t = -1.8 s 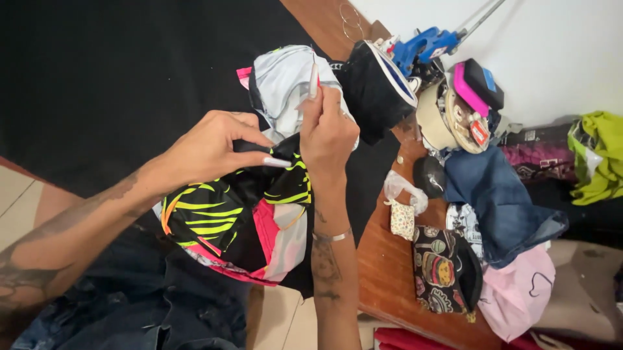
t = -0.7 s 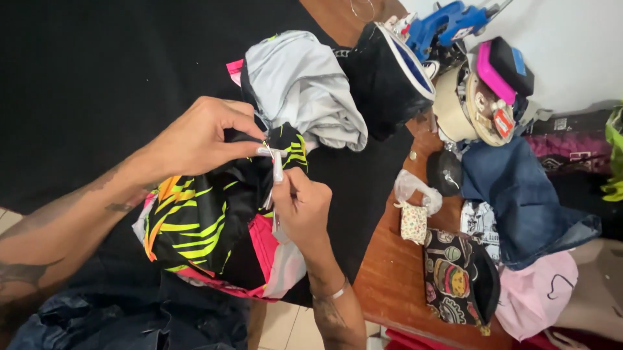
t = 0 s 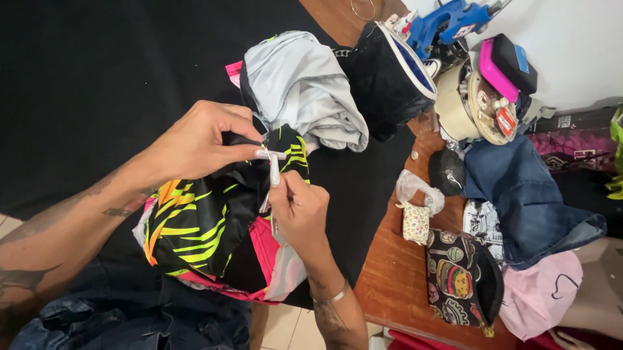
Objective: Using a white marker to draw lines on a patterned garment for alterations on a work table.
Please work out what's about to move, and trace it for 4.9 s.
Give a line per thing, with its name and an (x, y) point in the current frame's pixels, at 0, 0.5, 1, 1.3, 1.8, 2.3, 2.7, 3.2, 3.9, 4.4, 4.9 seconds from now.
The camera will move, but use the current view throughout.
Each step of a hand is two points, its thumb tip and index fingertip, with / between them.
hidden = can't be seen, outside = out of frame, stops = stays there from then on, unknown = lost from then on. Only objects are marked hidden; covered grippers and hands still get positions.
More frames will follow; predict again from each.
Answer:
sewing needle with thread: (267, 152) (268, 147) (284, 126) (294, 111) (315, 83) (329, 101) (276, 151) (269, 153) stops
left hand: (263, 152)/(265, 152) (266, 158)/(269, 163) (254, 171)/(255, 172) (234, 164)/(229, 156) (284, 191)/(253, 163) (266, 165)/(267, 164) (263, 149)/(264, 151) (264, 156)/(264, 159) (261, 159)/(260, 161) (264, 159)/(263, 162) (269, 165)/(268, 167)
right hand: (279, 179)/(275, 197) (275, 171)/(267, 188) (283, 125)/(284, 117) (315, 122)/(324, 118) (318, 121)/(321, 114) (330, 122)/(326, 124) (285, 180)/(283, 196) (280, 181)/(277, 195) stops

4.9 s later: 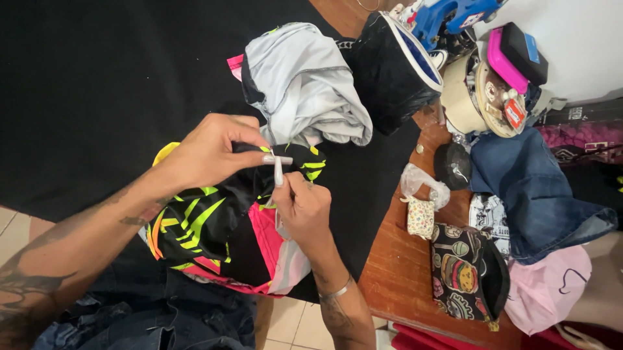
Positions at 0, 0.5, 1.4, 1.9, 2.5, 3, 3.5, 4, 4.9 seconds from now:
sewing needle with thread: (273, 153) hidden hidden (333, 63) (295, 114) (271, 147) (271, 149) (286, 119) (326, 41)
left hand: (272, 160)/(271, 161) (270, 169)/(265, 172) (252, 159)/(247, 150) (268, 160)/(271, 155) (269, 153)/(268, 152) (270, 156)/(267, 156) (271, 156)/(269, 160) (268, 172)/(265, 169) (288, 169)/(272, 144)
right hand: (283, 178)/(280, 192) (338, 155)/(324, 161) (327, 119)/(332, 115) (335, 104)/(326, 109) (308, 175)/(305, 182) (282, 177)/(280, 189) (278, 174)/(276, 189) (312, 136)/(314, 123) (325, 94)/(323, 93)

